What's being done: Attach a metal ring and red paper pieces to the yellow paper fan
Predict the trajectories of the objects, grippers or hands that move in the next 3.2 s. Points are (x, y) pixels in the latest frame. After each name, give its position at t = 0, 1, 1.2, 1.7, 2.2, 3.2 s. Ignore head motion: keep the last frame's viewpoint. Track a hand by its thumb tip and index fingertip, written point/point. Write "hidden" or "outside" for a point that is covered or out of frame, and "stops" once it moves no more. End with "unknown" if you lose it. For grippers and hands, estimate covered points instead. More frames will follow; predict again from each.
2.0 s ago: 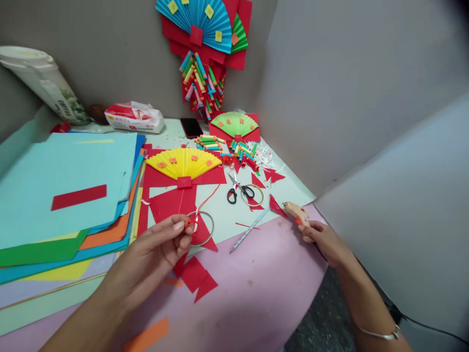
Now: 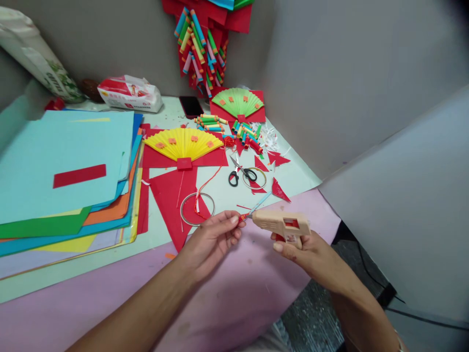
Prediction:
beige hot glue gun: (284, 224) (285, 225) (285, 225) (286, 225) (306, 198) (293, 208)
small red string loop: (243, 218) (242, 219) (242, 220) (242, 220) (210, 201) (184, 205)
left hand: (240, 220)/(241, 220) (242, 221)/(241, 221) (241, 221)/(241, 221) (242, 221)/(240, 222) (205, 204)/(205, 202) (178, 206)/(181, 207)
right hand: (273, 244)/(263, 230) (275, 245)/(269, 241) (274, 245)/(266, 235) (275, 245)/(268, 235) (296, 208)/(298, 210) (188, 209)/(189, 193)

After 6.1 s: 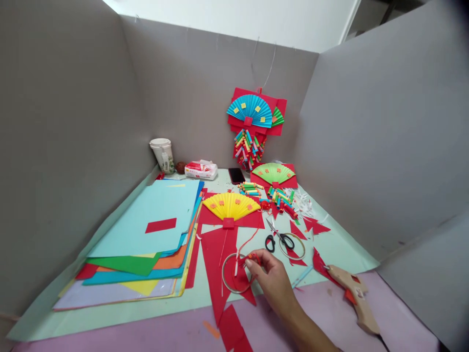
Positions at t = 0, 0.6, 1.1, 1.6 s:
right hand: (247, 260)/(249, 264) (248, 260)/(249, 265) (264, 251)/(265, 245) (320, 233)/(309, 229)

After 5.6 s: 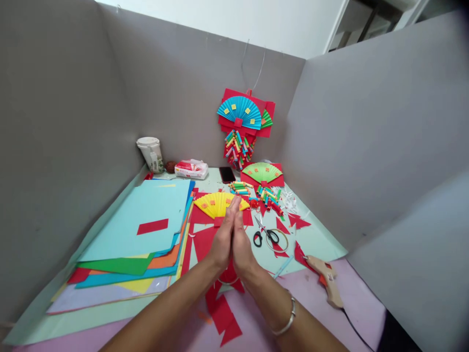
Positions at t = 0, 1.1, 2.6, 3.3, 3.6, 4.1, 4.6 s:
silver metal ring: (228, 275) (228, 275) (212, 251) stops
light blue pen: (282, 268) (282, 268) (282, 268) (269, 245) (258, 243) (252, 252) (263, 246)
left hand: (226, 206)/(239, 196) (218, 258)/(217, 258) (213, 270)/(214, 269) (209, 281)/(211, 273) stops

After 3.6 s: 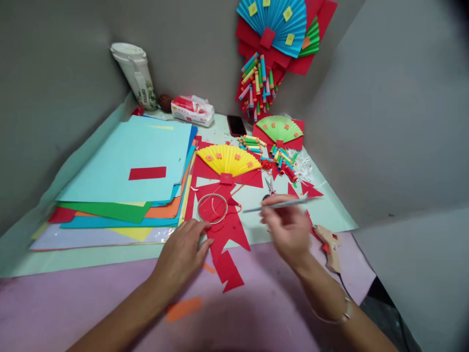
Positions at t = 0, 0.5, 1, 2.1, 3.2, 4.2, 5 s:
light blue pen: (277, 205) (263, 213) (277, 208) (273, 221) stops
small red paper piece: hidden hidden hidden hidden (253, 228) (242, 235) (233, 240)
left hand: (210, 234)/(211, 225) (208, 234)/(210, 225) (208, 233)/(210, 224) (209, 231)/(208, 223) (210, 233)/(211, 225) (215, 253)/(212, 244) (214, 254)/(213, 243)
right hand: (269, 205)/(271, 201) (253, 218)/(250, 215) (266, 210)/(264, 209) unknown

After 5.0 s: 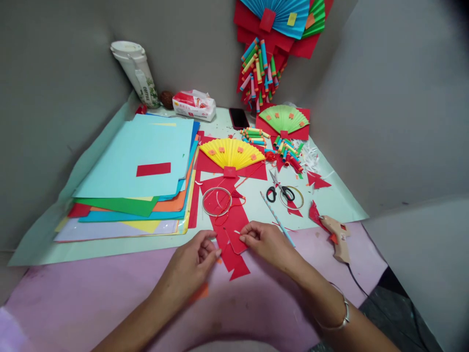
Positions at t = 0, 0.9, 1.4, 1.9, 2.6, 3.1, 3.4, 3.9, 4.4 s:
small red paper piece: (237, 235) (239, 235) (320, 180) hidden hidden hidden hidden hidden hidden
short white paper strip: hidden hidden hidden hidden hidden hidden (217, 205) (217, 205) (206, 196)
left hand: (219, 248)/(218, 238) (206, 234)/(204, 225) (210, 216)/(205, 209) (205, 214)/(200, 208) (217, 206)/(216, 203) (212, 204)/(219, 205) (208, 200)/(211, 204) (214, 195)/(212, 199) (188, 191)/(188, 186)
right hand: (243, 238)/(242, 241) (247, 236)/(244, 236) (325, 180)/(321, 181) (330, 159)/(331, 157) (256, 212)/(252, 210) (250, 218)/(245, 217) (250, 218)/(244, 218) (245, 209)/(241, 205) (207, 191)/(210, 195)

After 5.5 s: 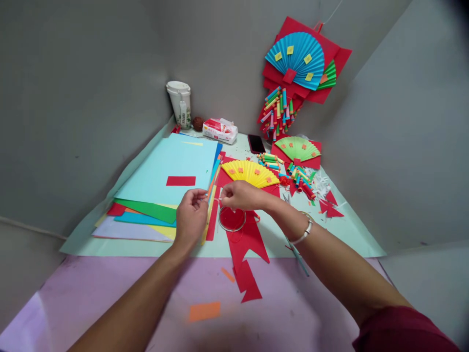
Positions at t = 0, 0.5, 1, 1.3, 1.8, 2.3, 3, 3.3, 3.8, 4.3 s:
curved white paper strip: (218, 199) (219, 194) (294, 179) (339, 170) hidden hidden hidden hidden hidden hidden
left hand: (207, 199)/(208, 194) (206, 201)/(207, 194) (210, 197)/(208, 192) (210, 197)/(208, 192) (212, 198)/(210, 194) (230, 211)/(227, 210) (240, 234)/(234, 231) (241, 229)/(236, 227) (237, 222)/(233, 222) (236, 220)/(231, 220)
right hand: (226, 199)/(228, 204) (221, 195)/(222, 194) (241, 185)/(242, 179) (335, 157)/(338, 153) (296, 205)/(292, 208) (289, 236)/(289, 239) (289, 237)/(287, 239) (282, 235)/(279, 237) (291, 227)/(287, 229) (302, 233)/(297, 236)

